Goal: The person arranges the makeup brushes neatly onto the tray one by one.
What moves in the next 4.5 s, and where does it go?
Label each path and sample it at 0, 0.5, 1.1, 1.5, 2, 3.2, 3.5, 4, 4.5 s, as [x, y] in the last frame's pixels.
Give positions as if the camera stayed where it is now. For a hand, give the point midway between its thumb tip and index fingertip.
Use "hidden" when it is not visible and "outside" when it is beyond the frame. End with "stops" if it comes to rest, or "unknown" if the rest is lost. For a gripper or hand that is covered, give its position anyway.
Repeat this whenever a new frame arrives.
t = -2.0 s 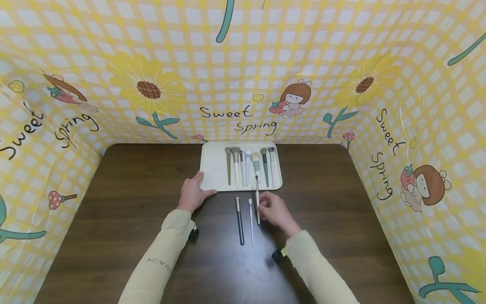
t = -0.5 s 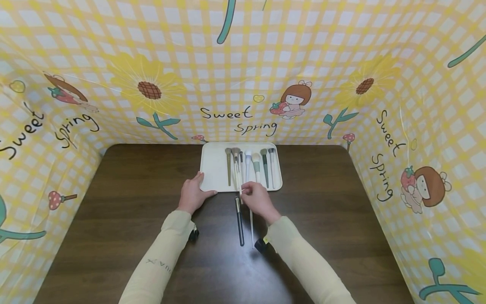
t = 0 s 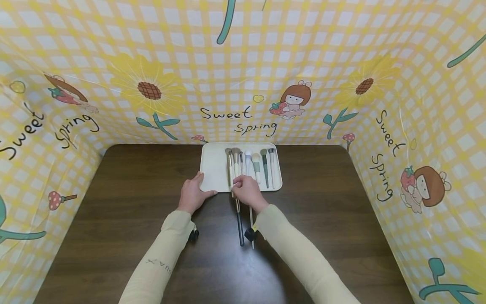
cream makeup brush with small dark tip: [232, 176] [226, 168] stops
right hand: [225, 186] [221, 181] [219, 179] [217, 181] [219, 182] [215, 178] [218, 173] [229, 170] [240, 177]

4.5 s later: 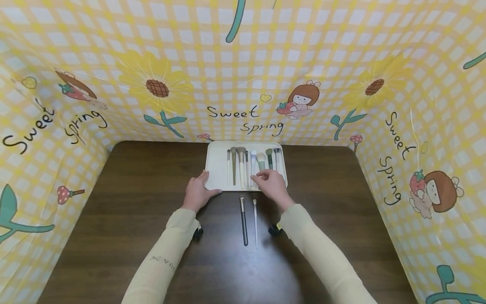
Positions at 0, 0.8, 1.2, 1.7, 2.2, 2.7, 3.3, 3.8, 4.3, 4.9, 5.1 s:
thin pale lavender makeup brush: [256, 223] [256, 223] [256, 223] [257, 224] [257, 224] [257, 217] [256, 211] [254, 206] [256, 200] [252, 192] [251, 190]
right hand: [245, 176] [251, 224] [250, 232] [249, 231] [249, 231] [250, 226] [250, 217] [249, 211] [249, 205] [246, 201] [245, 200]

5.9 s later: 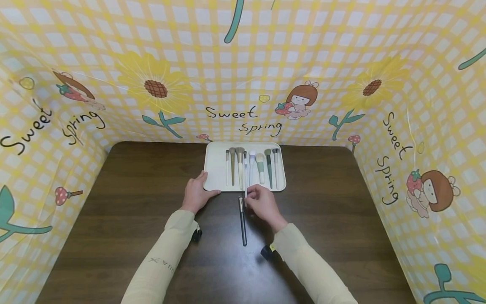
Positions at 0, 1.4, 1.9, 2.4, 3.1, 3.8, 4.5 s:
thin pale lavender makeup brush: [246, 184] [231, 170] [223, 164] [222, 166] [222, 171] stops
right hand: [238, 195] [221, 181] [218, 179] [217, 177] [218, 181] [220, 180] [222, 179]

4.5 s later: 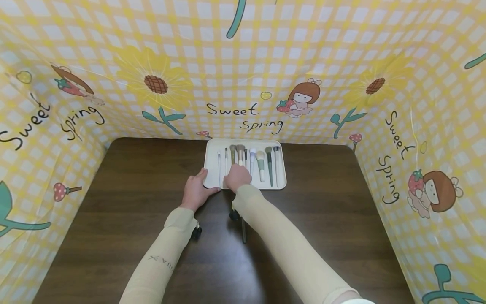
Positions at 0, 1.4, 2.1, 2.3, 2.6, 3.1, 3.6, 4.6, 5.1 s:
black-handled makeup brush: [244, 230] [244, 230] [244, 230] [244, 230] [244, 230] [244, 230] [244, 230] [242, 216] [243, 209]
right hand: [222, 177] [215, 180] [215, 180] [214, 179] [216, 173] [232, 190] [238, 218] [235, 225] [236, 220]

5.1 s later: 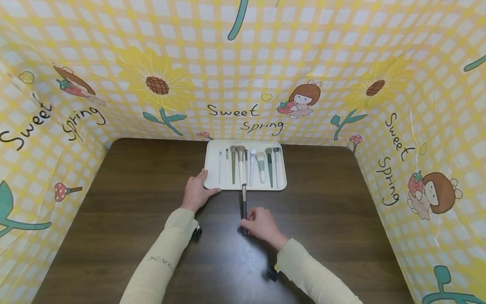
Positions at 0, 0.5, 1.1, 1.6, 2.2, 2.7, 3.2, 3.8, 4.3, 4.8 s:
black-handled makeup brush: [245, 209] [247, 202] [243, 187] [237, 177] [231, 168] [221, 159] [216, 163] [214, 166] [208, 166] [208, 166]
right hand: [236, 220] [240, 213] [234, 197] [228, 187] [222, 179] [213, 173] [209, 173] [209, 179] [208, 175] [226, 164]

